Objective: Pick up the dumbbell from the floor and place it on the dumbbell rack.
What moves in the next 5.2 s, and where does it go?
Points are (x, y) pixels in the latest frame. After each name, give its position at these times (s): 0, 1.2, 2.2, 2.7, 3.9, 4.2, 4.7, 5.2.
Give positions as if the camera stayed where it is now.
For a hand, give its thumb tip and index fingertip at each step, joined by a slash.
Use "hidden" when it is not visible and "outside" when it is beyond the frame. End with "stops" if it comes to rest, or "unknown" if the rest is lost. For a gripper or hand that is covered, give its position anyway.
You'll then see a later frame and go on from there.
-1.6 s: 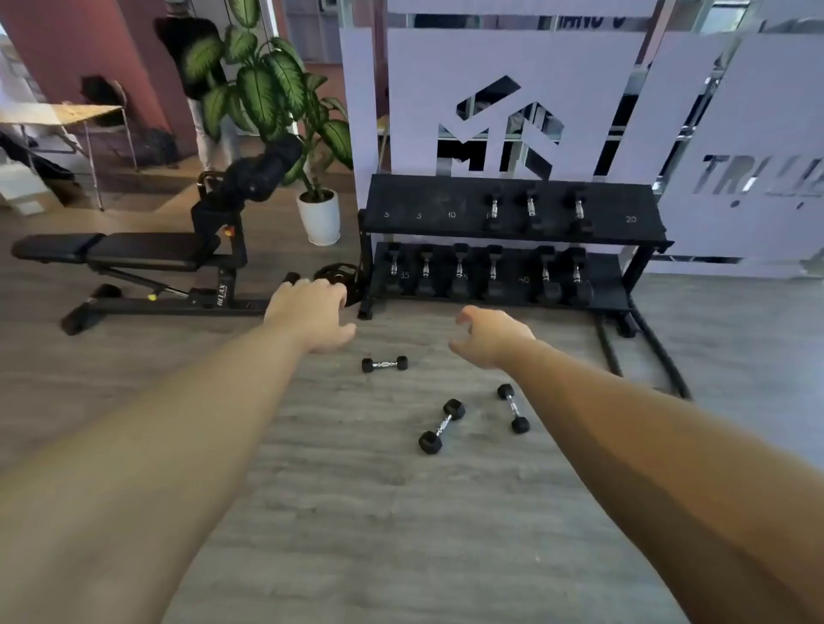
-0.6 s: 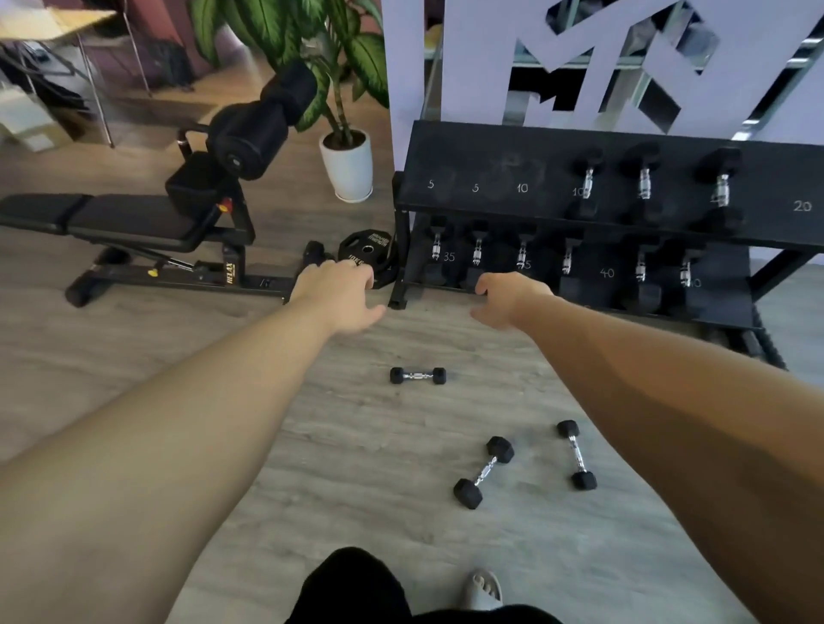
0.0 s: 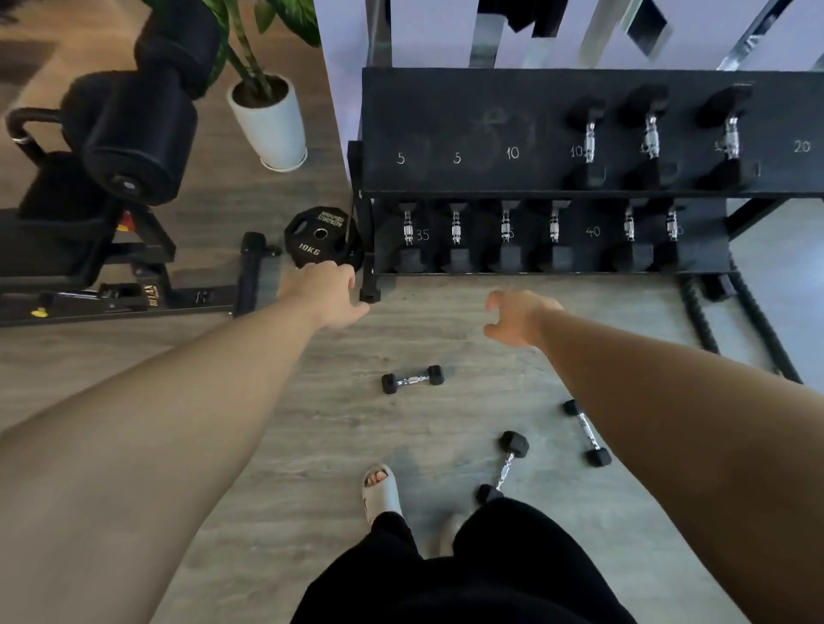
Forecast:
small black hex dumbbell: (412, 380) (412, 375) (414, 377) (405, 282) (404, 129) (401, 136) (400, 140) (403, 113)
left hand: (371, 303)/(351, 285) (398, 364)/(390, 370) (399, 366)/(387, 358) (390, 254)/(384, 235) (403, 95)/(406, 78) (402, 108)/(405, 97) (402, 123)/(401, 113) (423, 88)/(425, 87)
right hand: (489, 329)/(489, 307) (434, 369)/(440, 361) (429, 373)/(439, 365) (416, 287)/(435, 292) (403, 150)/(420, 168) (399, 153)/(414, 182) (402, 174)/(418, 194) (452, 147)/(463, 157)

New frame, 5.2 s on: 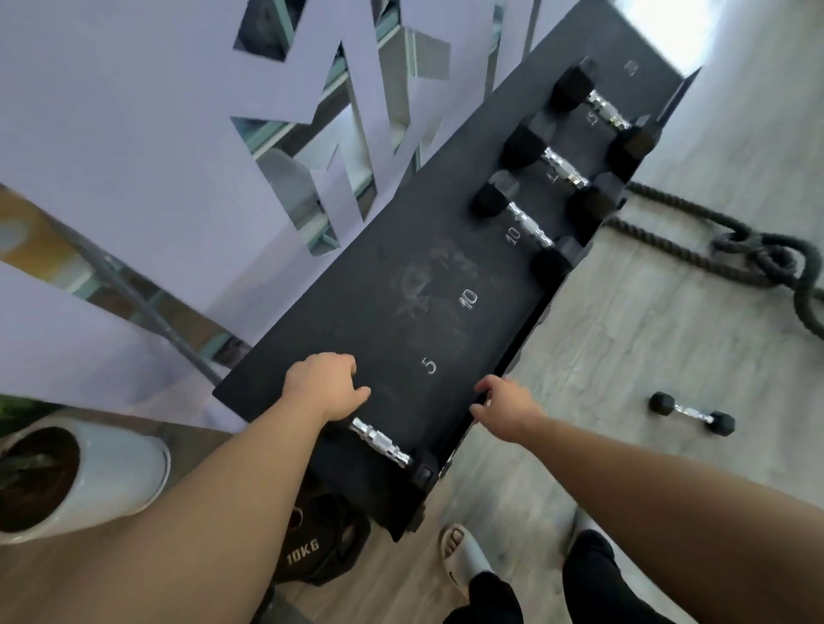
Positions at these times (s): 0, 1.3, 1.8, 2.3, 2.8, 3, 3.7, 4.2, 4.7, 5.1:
larger black hex dumbbell: (697, 529) (697, 529) (697, 529) (697, 529) (698, 530) (688, 532) (735, 499) outside outside (676, 352)
left hand: (370, 386)/(354, 369) outside outside outside/(814, 493) (711, 505)/(698, 479) (694, 517)/(678, 486) (734, 477)/(722, 450) outside outside/(818, 283) (667, 326)/(615, 268)
right hand: (471, 408)/(479, 394) outside outside outside (728, 551)/(740, 561) (713, 544)/(722, 557) (769, 517)/(771, 527) outside outside (723, 371)/(700, 383)

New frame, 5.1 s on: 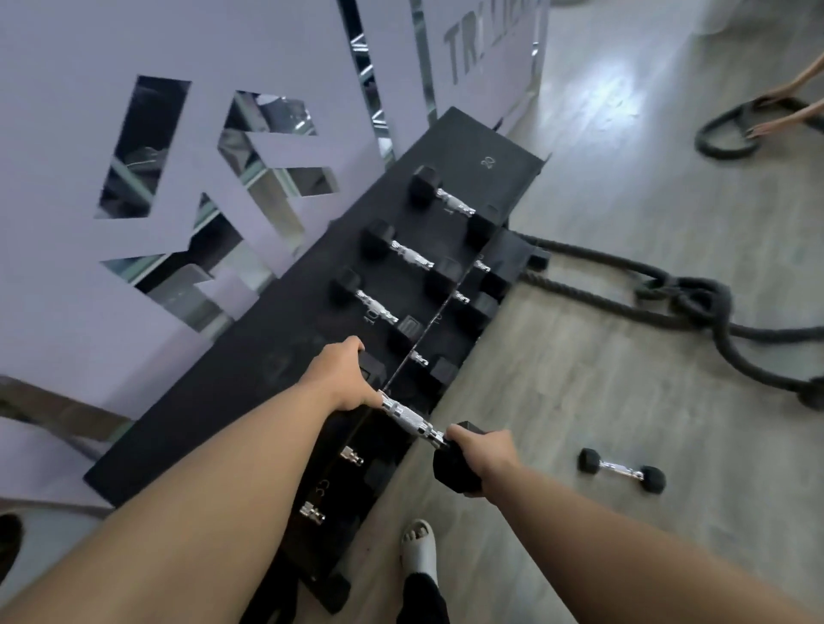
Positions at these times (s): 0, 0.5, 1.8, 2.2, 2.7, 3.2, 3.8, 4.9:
larger black hex dumbbell: (409, 419) (324, 381) (322, 371) stops
small black hex dumbbell: (621, 471) (621, 471) (621, 471) (621, 471) (621, 471) (621, 471) (621, 471) (600, 409)
left hand: (379, 399)/(358, 350) (300, 362)/(289, 326) (319, 338)/(322, 331) (423, 340)/(424, 329) (623, 389)/(598, 369) (653, 390)/(625, 374) (608, 429)/(588, 422) (582, 399)/(571, 387)
right hand: (438, 435)/(454, 446) (341, 382)/(374, 396) (388, 380)/(410, 367) (499, 371)/(514, 359) (726, 425)/(731, 411) (751, 423)/(756, 416) (668, 454)/(673, 452) (621, 420)/(631, 420)

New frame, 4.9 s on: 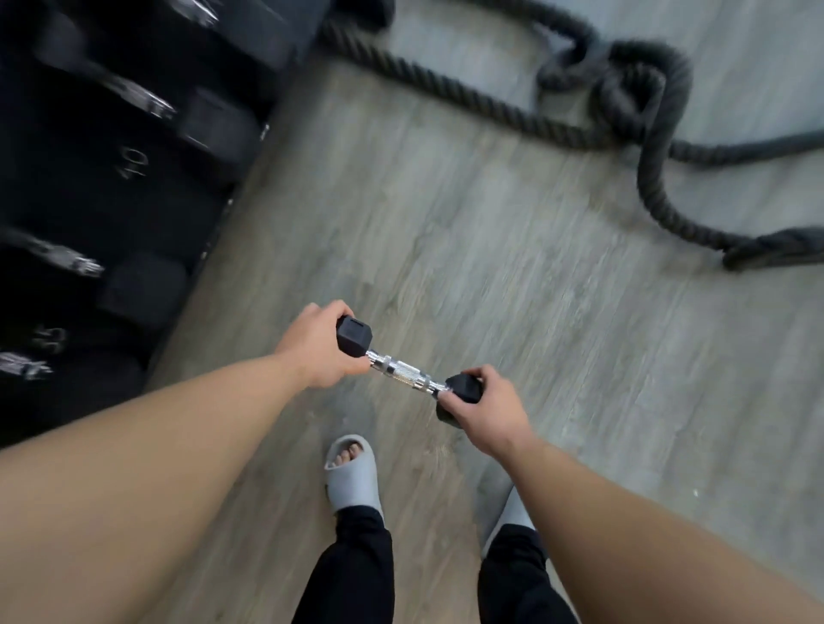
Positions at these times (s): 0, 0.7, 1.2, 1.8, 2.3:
small black hex dumbbell: (404, 372) outside hidden outside outside
right hand: (437, 394)/(459, 382) outside unknown

